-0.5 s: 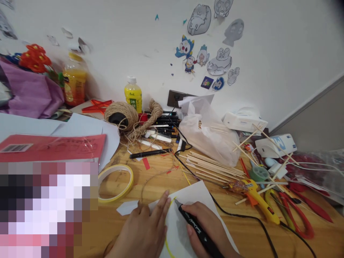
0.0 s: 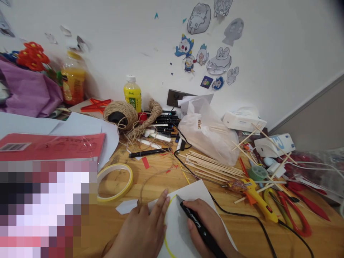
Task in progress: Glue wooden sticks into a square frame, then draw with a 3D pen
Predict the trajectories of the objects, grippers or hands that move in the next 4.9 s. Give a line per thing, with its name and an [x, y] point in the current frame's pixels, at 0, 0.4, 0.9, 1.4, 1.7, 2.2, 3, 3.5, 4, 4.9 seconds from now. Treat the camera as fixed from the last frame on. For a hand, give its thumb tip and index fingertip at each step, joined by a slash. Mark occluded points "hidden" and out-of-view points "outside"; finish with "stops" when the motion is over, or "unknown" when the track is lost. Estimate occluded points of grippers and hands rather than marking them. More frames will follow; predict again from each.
black marker with yellow end: [203, 229] [202, 230] [211, 221] [212, 217] [212, 215] [212, 216] [212, 215] [212, 214] [212, 217] [211, 217]
right hand: [190, 220]/[182, 207] [191, 217]/[183, 205] [196, 211]/[189, 201] [197, 207]/[190, 203] [197, 207]/[189, 202] [198, 208]/[189, 208] [197, 207]/[189, 208] [198, 208]/[190, 211] [200, 212]/[191, 221] [200, 213]/[193, 222]

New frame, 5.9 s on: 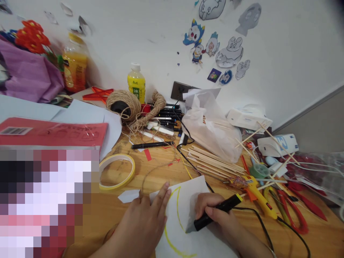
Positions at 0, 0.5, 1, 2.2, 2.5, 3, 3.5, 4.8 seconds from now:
black marker with yellow end: [215, 213] [220, 207] [217, 218] [217, 216] [217, 216] [218, 215] [219, 216] [220, 219]
left hand: [163, 214]/[170, 191] [162, 214]/[171, 192] [158, 208]/[168, 190] stops
right hand: [205, 209]/[198, 223] [222, 201]/[198, 201] [196, 218]/[197, 227] [199, 222]/[204, 233] [199, 220]/[202, 230] [199, 220]/[201, 229] [202, 223]/[206, 234] [203, 228]/[208, 237]

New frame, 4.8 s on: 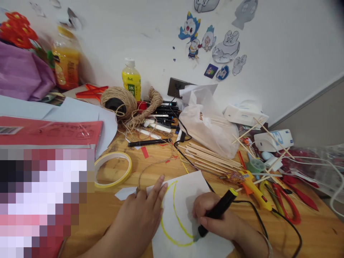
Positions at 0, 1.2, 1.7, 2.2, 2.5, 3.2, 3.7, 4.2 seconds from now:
black marker with yellow end: [216, 213] [217, 210] [220, 206] [222, 196] [224, 190] [211, 217] [205, 218] [203, 218]
white paper sheet with yellow drawing: [187, 215] [187, 215] [187, 215] [187, 215] [191, 213] [190, 210] stops
left hand: [157, 205]/[166, 186] [154, 204]/[166, 185] [155, 205]/[166, 187] [144, 195]/[161, 180] [148, 209]/[168, 189] [158, 219]/[168, 191] stops
right hand: [199, 222]/[205, 230] [200, 217]/[204, 225] [203, 211]/[205, 219] unknown

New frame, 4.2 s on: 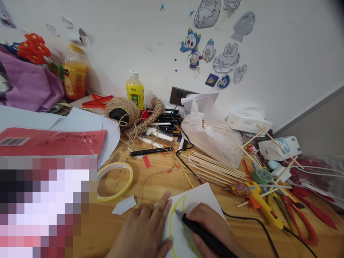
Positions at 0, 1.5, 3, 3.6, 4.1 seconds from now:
black marker with yellow end: [209, 238] [214, 234] [218, 225] [219, 221] [220, 219]
right hand: [195, 237]/[188, 221] [198, 225]/[191, 214] [202, 218]/[195, 208] [204, 216]/[197, 211] [204, 215]/[197, 212]

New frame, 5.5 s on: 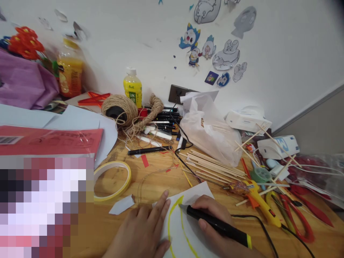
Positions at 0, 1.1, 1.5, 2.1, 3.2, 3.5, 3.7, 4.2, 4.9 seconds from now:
black marker with yellow end: [216, 224] [212, 231] [214, 227] [215, 229] [216, 226] [217, 223] [217, 223] [219, 222] [210, 232]
right hand: [201, 220]/[193, 210] [198, 230]/[189, 217] [199, 227]/[190, 214] [200, 226]/[191, 216] [202, 223]/[194, 215] [203, 221]/[195, 216] [202, 219]/[195, 215] [204, 220]/[196, 217] [195, 240]/[186, 225]

